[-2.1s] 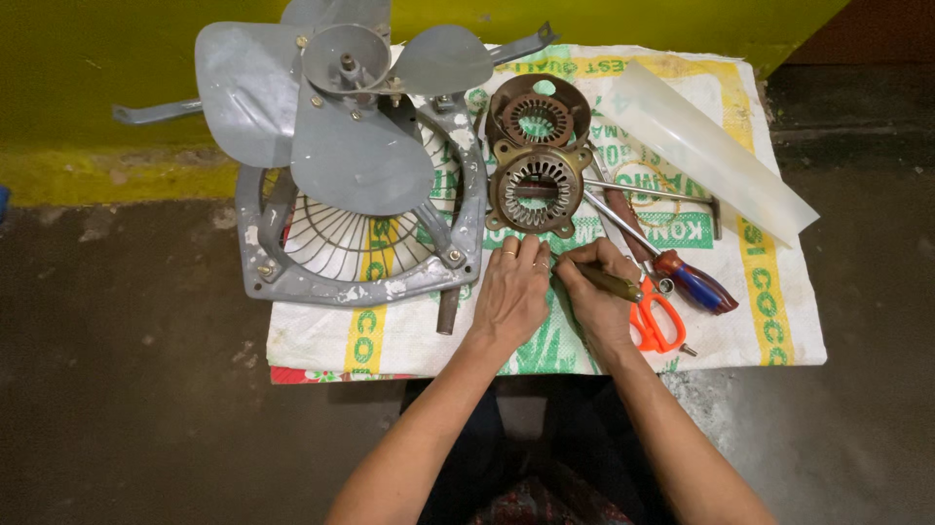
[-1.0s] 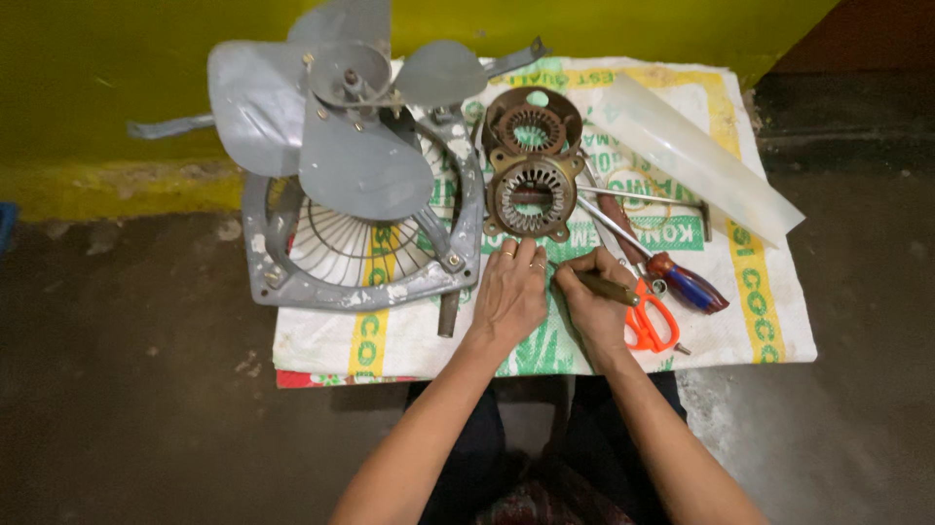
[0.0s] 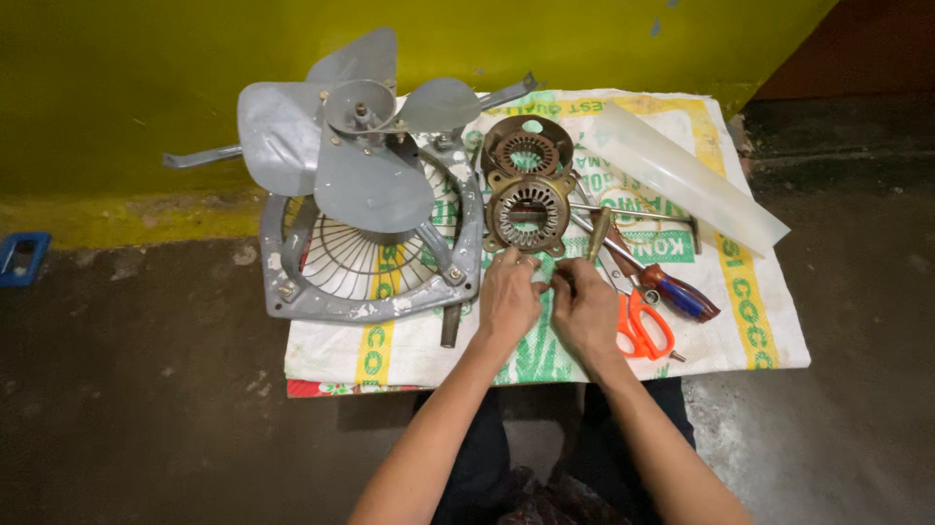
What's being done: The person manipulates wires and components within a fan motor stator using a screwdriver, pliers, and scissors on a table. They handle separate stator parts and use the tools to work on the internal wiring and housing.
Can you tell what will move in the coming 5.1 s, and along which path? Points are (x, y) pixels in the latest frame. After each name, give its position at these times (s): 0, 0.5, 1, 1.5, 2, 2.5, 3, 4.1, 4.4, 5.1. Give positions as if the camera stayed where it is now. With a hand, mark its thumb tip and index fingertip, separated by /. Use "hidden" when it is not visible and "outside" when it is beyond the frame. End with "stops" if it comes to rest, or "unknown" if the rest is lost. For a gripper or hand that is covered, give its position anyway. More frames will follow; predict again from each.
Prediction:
small translucent insulation strip: hidden (548, 268) (543, 284) (543, 282) (539, 283) (537, 284) (540, 282) (544, 285) (543, 286) (536, 284)
left hand: (539, 284)/(535, 265) (540, 269)/(538, 271) (545, 275)/(541, 272) (535, 280)/(535, 280) (537, 276)/(535, 276) (539, 286)/(532, 280) (537, 286)/(532, 282) (540, 285)/(545, 276) (544, 286)/(538, 284) (536, 282)/(541, 265)
right hand: (559, 278)/(560, 267) (563, 274)/(568, 262) (555, 292)/(552, 282) (548, 298)/(554, 265) (544, 295)/(542, 266) (540, 296)/(542, 275) (549, 295)/(548, 282) (549, 290)/(554, 287) (547, 293)/(551, 290) (540, 294)/(539, 287)

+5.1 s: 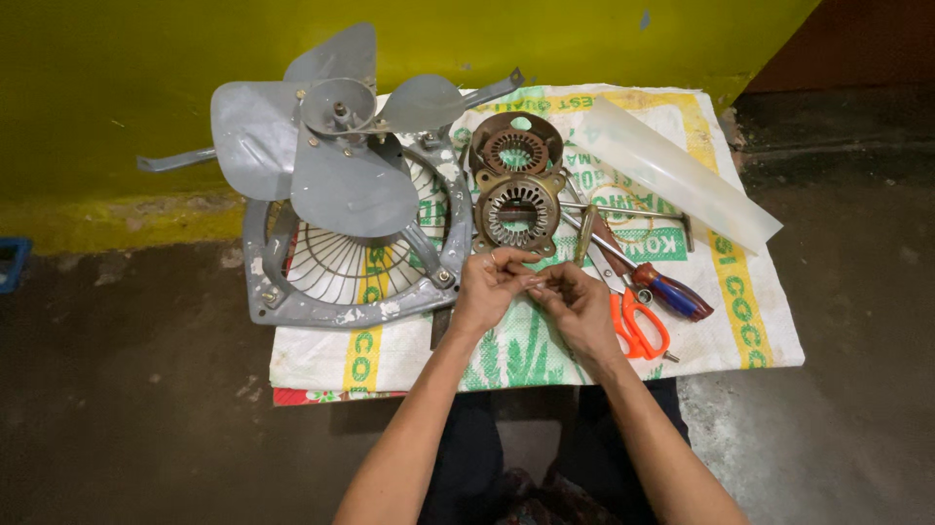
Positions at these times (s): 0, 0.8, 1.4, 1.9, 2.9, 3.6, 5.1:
small olive-handled screwdriver: (584, 235) (584, 234) (587, 233) (586, 234) (607, 228) stops
stator ring with mounting lugs and white slot liners: (517, 214) (517, 214) (517, 214) (517, 214) (529, 217) (518, 234) (522, 234)
left hand: (531, 278)/(537, 260) (536, 278)/(535, 275) (539, 281)/(539, 270) (534, 272)/(534, 274) (553, 195)/(533, 178) (549, 208)/(531, 190) (555, 203)/(541, 191)
right hand: (535, 290)/(534, 284) (536, 296)/(547, 272) (543, 287)/(544, 282) (541, 288)/(540, 285) (546, 248)/(552, 250) (550, 261)/(550, 256) (545, 260)/(549, 257)

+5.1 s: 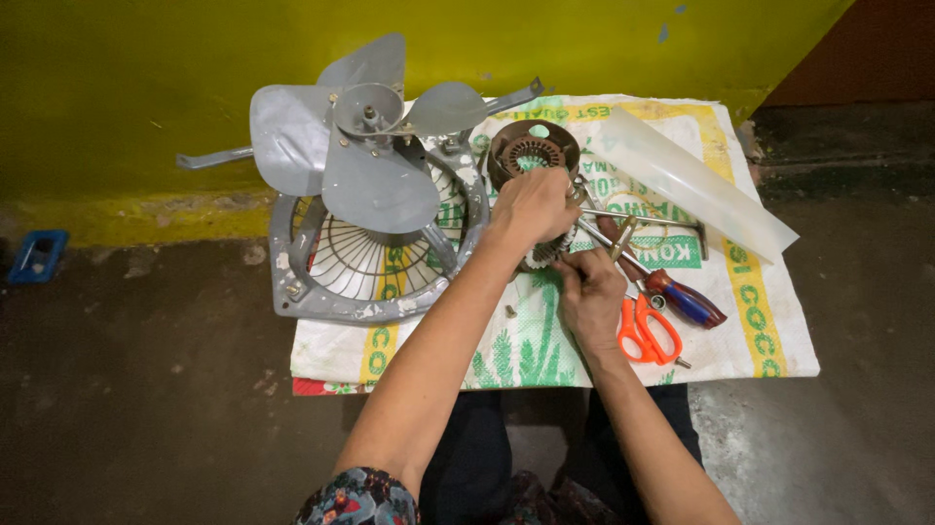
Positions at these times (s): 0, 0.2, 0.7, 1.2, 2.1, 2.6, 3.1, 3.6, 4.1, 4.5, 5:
stator ring with mounting lugs and white slot liners: (541, 238) (541, 238) (544, 237) (545, 239) (540, 240) (538, 243) (533, 243) (536, 241) (536, 244) (537, 242) (555, 258)
left hand: (573, 209)/(559, 197) (571, 208)/(560, 199) (573, 212)/(562, 198) (576, 210)/(564, 197) (571, 223)/(558, 204) (569, 225)/(559, 206) (573, 214)/(554, 208) (553, 211)/(553, 208) (558, 220)/(556, 228) (556, 215)/(558, 210) (579, 258)/(546, 212)
right hand: (562, 263)/(566, 261) (556, 264)/(568, 265) (561, 265)/(565, 263) (572, 263)/(571, 264) (550, 267)/(583, 250) (563, 261)/(574, 227) (557, 261)/(573, 232) (573, 250)/(583, 232) (560, 257)/(575, 234) (567, 251)/(577, 234) (611, 243)/(602, 227)

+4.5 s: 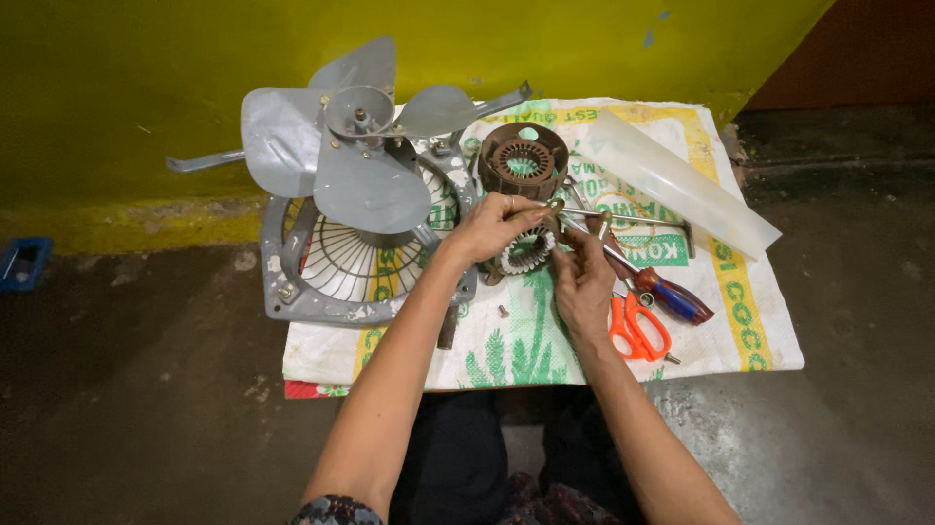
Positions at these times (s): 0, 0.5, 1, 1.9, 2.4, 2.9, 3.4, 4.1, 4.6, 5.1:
small olive-handled screwdriver: (602, 230) (606, 223) (610, 223) (607, 214) (606, 209) (617, 211) (618, 199) (613, 209) (639, 242) (639, 242)
stator ring with mounting lugs and white slot liners: (526, 244) (544, 259) (548, 281) (549, 278) (550, 279) (547, 278) (548, 277) (543, 271) (542, 252) (529, 233)
left hand: (544, 216)/(546, 211) (567, 259)/(534, 213) (589, 310)/(500, 246) (548, 302)/(503, 217) (545, 296)/(515, 220) (523, 287)/(510, 213) (513, 293)/(486, 230) (570, 335)/(511, 241) (558, 294)/(472, 214) (523, 215)/(526, 193)
right hand: (556, 252)/(566, 235) (599, 243)/(590, 228) (609, 242)/(594, 236) (606, 239)/(591, 236) (604, 238)/(590, 236) (604, 241)/(589, 237) (605, 238)/(590, 235) (596, 227)/(597, 226) (582, 219)/(582, 215) (537, 178)/(529, 171)

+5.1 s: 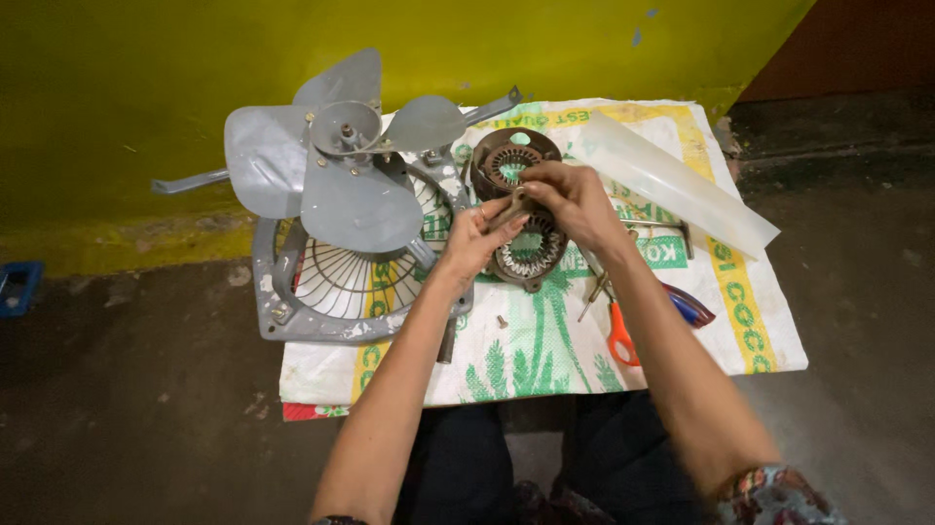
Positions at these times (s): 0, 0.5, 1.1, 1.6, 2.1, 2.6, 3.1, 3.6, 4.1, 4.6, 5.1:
stator ring with mounting lugs and white slot liners: (526, 244) (525, 248) (524, 251) (523, 250) (523, 251) (524, 250) (528, 249) (530, 248) (531, 251) (534, 258) (544, 251)
left hand: (520, 225)/(522, 202) (517, 218)/(524, 220) (512, 216)/(522, 218) (522, 229)/(523, 217) (520, 225)/(522, 218) (510, 210)/(516, 229) (511, 211)/(522, 222) (513, 211)/(516, 233) (514, 211)/(523, 228) (527, 218)/(535, 218) (540, 207)/(549, 212)
right hand: (532, 188)/(523, 181) (544, 258)/(547, 222) (546, 249)/(544, 231) (546, 260)/(550, 242) (540, 261)/(549, 236) (533, 275)/(556, 228) (509, 274)/(567, 225) (499, 261)/(585, 220) (515, 237)/(571, 220) (575, 239)/(575, 237) (547, 271)/(555, 266)

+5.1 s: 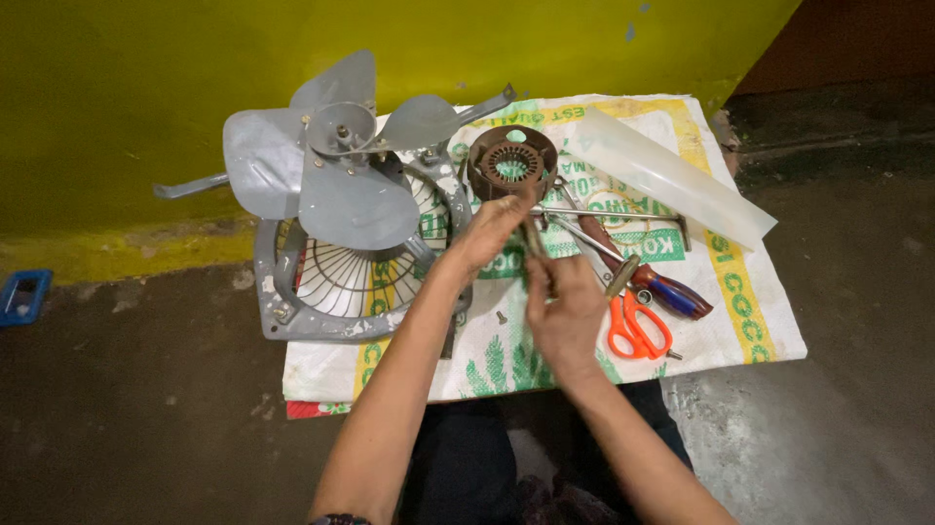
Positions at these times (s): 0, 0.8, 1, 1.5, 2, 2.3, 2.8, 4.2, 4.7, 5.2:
stator ring with mounting lugs and white slot liners: (533, 245) (509, 244) (517, 243) (510, 242) (511, 245) (510, 247) (514, 236) (513, 230) (515, 230) (523, 235)
left hand: (528, 201)/(539, 207) (518, 198)/(511, 193) (533, 202)/(530, 196) (515, 198)/(526, 194) (517, 203)/(525, 202) (519, 202)/(523, 201) (501, 205)/(499, 194) (521, 194)/(521, 189) (520, 194)/(520, 189) (528, 204)/(527, 202)
right hand: (535, 265)/(543, 260) (568, 213)/(552, 215) (571, 217)/(565, 232) (558, 222)/(570, 242) (558, 222)/(572, 244) (557, 222)/(569, 242) (555, 220)/(559, 226) (532, 255)/(529, 204) (540, 251)/(539, 206) (527, 265)/(525, 210)

